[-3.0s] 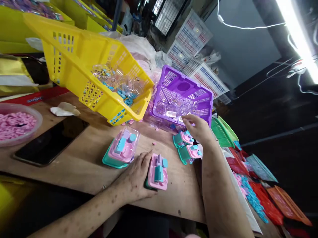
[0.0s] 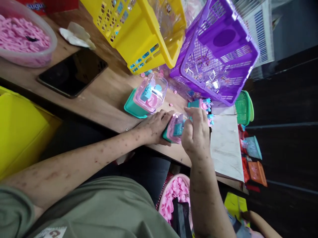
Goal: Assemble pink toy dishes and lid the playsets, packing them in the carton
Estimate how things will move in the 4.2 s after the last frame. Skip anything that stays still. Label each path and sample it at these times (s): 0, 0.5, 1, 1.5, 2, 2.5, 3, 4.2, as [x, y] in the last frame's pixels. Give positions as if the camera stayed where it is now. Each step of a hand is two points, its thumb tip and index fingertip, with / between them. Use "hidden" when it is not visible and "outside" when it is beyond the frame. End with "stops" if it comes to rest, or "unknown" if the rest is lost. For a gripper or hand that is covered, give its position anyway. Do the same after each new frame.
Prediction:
left hand: [167, 143]/[175, 112] [167, 144]/[175, 114] [168, 145]/[175, 114] [168, 145]/[174, 114] [167, 145]/[173, 113] [167, 146]/[174, 114] [166, 145]/[173, 115] [166, 149]/[170, 139]
right hand: [189, 119]/[182, 109] [184, 121]/[179, 111] [181, 123]/[177, 113] [179, 123]/[175, 113] [184, 124]/[179, 113] [185, 117]/[177, 111] [181, 117]/[175, 110] unknown

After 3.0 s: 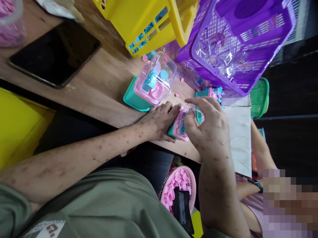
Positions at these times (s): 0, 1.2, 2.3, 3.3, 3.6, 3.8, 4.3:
pink and teal playset: [180, 124] hidden [171, 95] stops
pink and teal playset: [223, 114] [223, 114] [191, 127] stops
clear plastic lid: [191, 119] hidden [177, 89] stops
clear plastic lid: hidden hidden hidden [229, 124] [221, 133] [219, 131] [219, 129]
left hand: [170, 140]/[180, 108] [172, 148]/[176, 138] [183, 144]/[193, 109] [185, 143]/[197, 110] [184, 143]/[195, 114] stops

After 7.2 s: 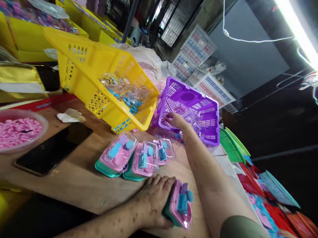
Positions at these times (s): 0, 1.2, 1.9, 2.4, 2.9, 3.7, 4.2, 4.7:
pink and teal playset: [179, 204] [175, 198] [176, 195] [182, 204] [185, 194] [185, 201] [178, 204] [179, 204]
clear plastic lid: hidden [188, 206] [202, 191] [218, 206] outside outside [214, 235] [200, 222]
left hand: [172, 227]/[177, 181] [170, 227]/[174, 181] [169, 223]/[174, 180] [176, 212]/[183, 181] [176, 201]/[197, 196] [178, 215]/[185, 181] [170, 229]/[178, 185] [170, 228]/[176, 184]
right hand: [165, 117]/[168, 116] [192, 193]/[183, 181] [211, 184]/[198, 168] [234, 209]/[222, 182] outside/[208, 237] outside [214, 231]/[209, 209] [199, 213]/[194, 196]

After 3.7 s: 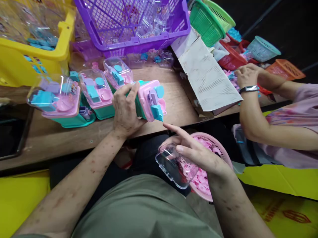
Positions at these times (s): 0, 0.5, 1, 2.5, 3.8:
pink and teal playset: [151, 101] [155, 110] stops
clear plastic lid: [176, 165] [164, 102] [156, 103] [147, 108] [151, 106]
left hand: [153, 115]/[136, 83] [157, 127]/[148, 96] [157, 126]/[147, 97] [156, 127]/[147, 99] [158, 127]/[145, 101]
right hand: [174, 149]/[163, 129] [160, 99]/[157, 87] [151, 97]/[147, 89] [146, 96]/[140, 95] [143, 106]/[141, 97]

